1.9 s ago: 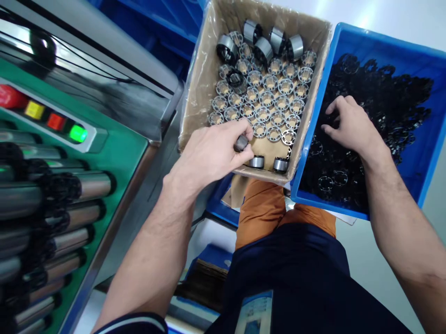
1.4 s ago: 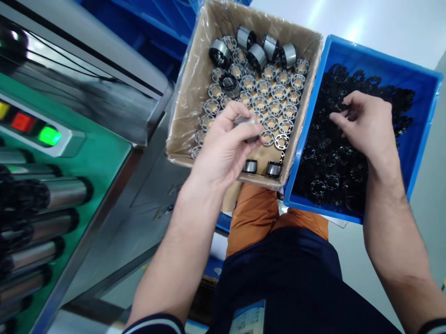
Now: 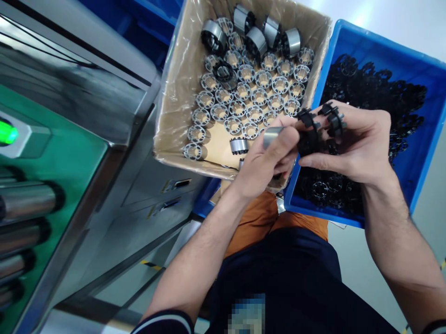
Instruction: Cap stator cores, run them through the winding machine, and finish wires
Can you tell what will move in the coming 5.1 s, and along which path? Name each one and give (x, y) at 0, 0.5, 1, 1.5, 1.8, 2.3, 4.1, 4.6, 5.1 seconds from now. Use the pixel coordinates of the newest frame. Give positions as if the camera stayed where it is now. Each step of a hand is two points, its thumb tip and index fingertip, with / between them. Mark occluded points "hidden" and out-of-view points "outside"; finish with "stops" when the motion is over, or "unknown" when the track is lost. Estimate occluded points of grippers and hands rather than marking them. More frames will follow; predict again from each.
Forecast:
silver stator core: (273, 138) (280, 138) (277, 140) (258, 129) hidden hidden hidden hidden hidden
silver stator core: hidden (273, 168) (272, 168) (275, 140) (277, 122) (279, 133) hidden hidden hidden
silver stator core: hidden hidden hidden hidden hidden hidden (229, 86) (269, 124) (275, 135)
silver stator core: hidden hidden hidden hidden hidden hidden (232, 120) (272, 153) (274, 159)
bunch of black plastic end caps: (321, 125) (307, 126) (315, 126) (326, 110) (327, 117) (317, 131) (315, 122) (312, 124) (299, 138)
left hand: (295, 118)/(301, 133) (283, 111)/(292, 105) (280, 112)/(295, 106) (237, 77)/(265, 115) (273, 94)/(281, 104) (275, 107)/(294, 120) (243, 123)/(231, 110) (260, 92)/(280, 110) (270, 104)/(297, 120)
right hand: (288, 169)/(297, 131) (279, 154)/(285, 131) (280, 155)/(292, 138) (293, 135)/(297, 126) (283, 150)/(300, 121) (285, 154)/(285, 126) (301, 156)/(303, 139) (288, 156)/(298, 105) (280, 155)/(278, 123)

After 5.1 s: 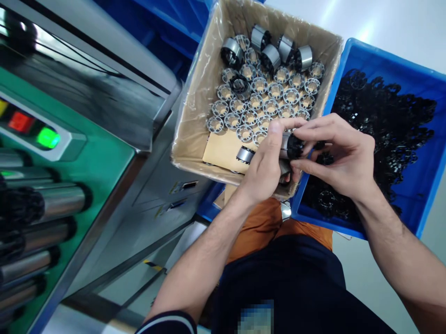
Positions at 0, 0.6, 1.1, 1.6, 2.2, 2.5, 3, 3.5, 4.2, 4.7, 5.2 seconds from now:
silver stator core: (286, 146) (284, 144) (280, 154) (287, 171) hidden hidden hidden hidden hidden hidden hidden
silver stator core: (284, 168) (282, 166) (289, 156) (297, 144) (284, 146) (230, 151) hidden hidden hidden hidden hidden
silver stator core: hidden hidden hidden hidden hidden hidden hidden (274, 138) (286, 149) (288, 147) (293, 149)
bunch of black plastic end caps: (310, 150) (325, 139) (311, 141) (307, 144) (295, 145) hidden hidden hidden hidden hidden hidden
bunch of black plastic end caps: hidden hidden hidden hidden hidden hidden (333, 145) (356, 130) (343, 139) (346, 134) (323, 138)
left hand: (284, 118)/(307, 131) (284, 108)/(297, 134) (315, 148)/(298, 147) (293, 125)/(303, 138) (315, 147)/(304, 127) (255, 158)/(243, 139) (302, 127)/(295, 122) (287, 127)/(282, 122) (308, 140)/(303, 151) (292, 125)/(298, 140) (290, 131)/(306, 122)
right hand: (290, 165)/(292, 136) (314, 157)/(328, 92) (305, 147)/(311, 122) (305, 138)/(304, 127) (301, 140)/(294, 136) (332, 136)/(333, 122) (323, 152)/(322, 148) (339, 138)/(338, 134) (308, 161)/(323, 136) (318, 132)/(318, 126) (303, 140)/(298, 140)

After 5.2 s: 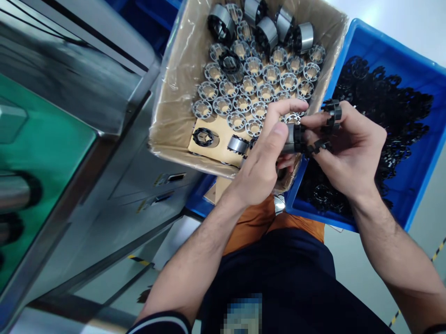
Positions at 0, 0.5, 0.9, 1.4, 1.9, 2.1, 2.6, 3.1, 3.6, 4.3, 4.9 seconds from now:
silver stator core: (291, 138) (290, 140) (273, 130) hidden hidden hidden hidden hidden hidden hidden hidden
silver stator core: hidden hidden hidden hidden hidden hidden hidden hidden hidden (287, 88) (286, 127)
silver stator core: hidden hidden hidden hidden hidden hidden hidden hidden hidden (289, 116) (280, 153)
bunch of black plastic end caps: (324, 128) (324, 131) (351, 120) (316, 141) (309, 139) (305, 141) (305, 149) (329, 156) hidden hidden hidden
bunch of black plastic end caps: hidden hidden hidden hidden hidden hidden hidden hidden hidden (337, 132) (370, 113)
left hand: (289, 116)/(306, 110) (291, 121)/(309, 116) (273, 76)/(295, 120) (278, 93)/(290, 99) (280, 107)/(298, 103) (284, 110)/(298, 99) (286, 118)/(303, 105) (293, 142)/(295, 118) (275, 135)/(278, 132) (289, 114)/(283, 105) (292, 99)/(293, 112)
right hand: (301, 130)/(297, 129) (299, 132)/(298, 135) (313, 121)/(309, 108) (296, 149)/(295, 133) (289, 149)/(308, 138) (287, 155)/(293, 121) (289, 159)/(289, 130) (301, 143)/(299, 129) (311, 162)/(307, 149) (332, 142)/(327, 127) (347, 120)/(349, 88)

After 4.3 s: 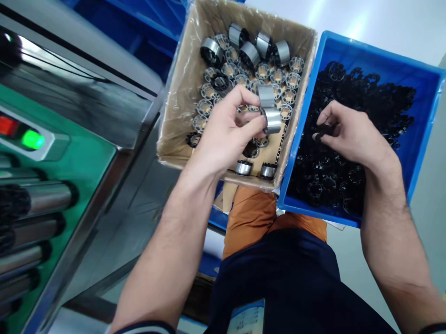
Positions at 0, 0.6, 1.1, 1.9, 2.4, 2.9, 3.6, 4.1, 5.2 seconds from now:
silver stator core: (266, 96) (269, 130) (260, 139) (265, 136) (268, 140) hidden hidden hidden hidden
silver stator core: (272, 121) (266, 154) (265, 157) (263, 161) (266, 163) (267, 151) (267, 136) (217, 154) hidden
bunch of black plastic end caps: (324, 131) (346, 110) (299, 139) (293, 144) (295, 150) (304, 141) (297, 154) (311, 131) (295, 151)
left hand: (271, 118)/(266, 112) (269, 106)/(275, 116) (287, 134)/(275, 133) (259, 108)/(279, 107) (256, 110)/(281, 108) unknown
right hand: (321, 140)/(314, 127) (327, 118)/(324, 90) (285, 141)/(282, 120) (264, 154)/(273, 122) (269, 161)/(273, 119) (274, 148)/(281, 98) (269, 154)/(269, 124) (284, 130)/(284, 111) (270, 155)/(267, 124)

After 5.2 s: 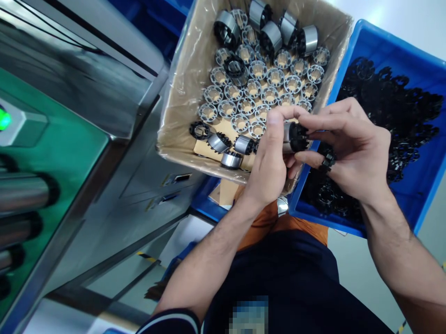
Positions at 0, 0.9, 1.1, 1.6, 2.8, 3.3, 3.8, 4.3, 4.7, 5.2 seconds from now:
silver stator core: (290, 137) (290, 142) (289, 147) hidden hidden hidden hidden hidden hidden hidden
silver stator core: hidden hidden hidden (296, 135) (213, 137) hidden hidden hidden hidden hidden
silver stator core: hidden hidden hidden hidden hidden hidden (293, 101) (301, 129) (286, 135) (292, 139)
silver stator core: hidden hidden hidden hidden hidden hidden (287, 126) (289, 156) (291, 166) (288, 167)
bunch of black plastic end caps: (325, 159) (361, 139) (327, 131) (319, 137) hidden hidden hidden hidden hidden hidden
bunch of black plastic end caps: hidden hidden hidden hidden hidden hidden (325, 133) (368, 117) (339, 131) (341, 146)
left hand: (283, 101)/(306, 124) (273, 88)/(304, 128) (271, 92)/(302, 129) (296, 106)/(306, 129) (228, 136)/(225, 130) (270, 132)/(279, 127) (280, 122)/(288, 110) (309, 111)/(300, 126) (310, 125)/(302, 131) (297, 119)/(307, 110)
right hand: (292, 159)/(300, 125) (333, 113)/(319, 111) (310, 138)/(320, 117) (306, 138)/(322, 126) (337, 123)/(339, 104) (321, 143)/(321, 130) (321, 141)/(321, 130) (343, 119)/(349, 112) (312, 157)/(318, 124) (296, 166)/(302, 126)

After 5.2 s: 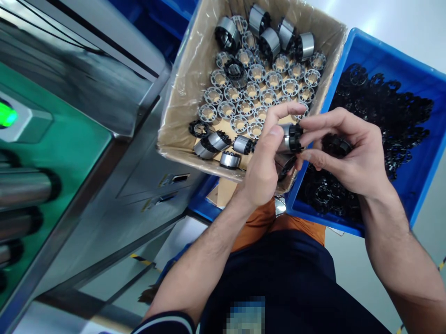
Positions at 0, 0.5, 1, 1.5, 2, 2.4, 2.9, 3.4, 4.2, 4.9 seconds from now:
silver stator core: (288, 138) (286, 139) (274, 134) hidden hidden hidden hidden hidden hidden hidden
silver stator core: (284, 165) (284, 164) (286, 151) (289, 137) (293, 139) (288, 132) hidden hidden hidden hidden
silver stator core: hidden hidden hidden hidden hidden hidden (281, 120) (273, 118) (266, 144) (285, 134)
bunch of black plastic end caps: (334, 145) (335, 145) (351, 127) (311, 140) (303, 140) hidden hidden hidden hidden hidden
bunch of black plastic end caps: hidden hidden hidden hidden hidden hidden hidden (369, 96) (310, 142) (321, 127)
left hand: (292, 119)/(303, 112) (290, 115)/(304, 117) (268, 94)/(280, 129) (288, 110)/(299, 131) (296, 115)/(311, 126) (314, 139)/(303, 125) (289, 117)/(288, 112) (277, 99)/(282, 111) (308, 133)/(287, 140) (288, 110)/(301, 116)
right hand: (292, 164)/(297, 126) (297, 154)/(293, 133) (348, 102)/(325, 115) (301, 141)/(311, 125) (301, 134)/(296, 133) (325, 113)/(320, 81) (323, 105)/(341, 70) (338, 106)/(356, 92) (287, 147)/(284, 126) (299, 131)/(298, 117)

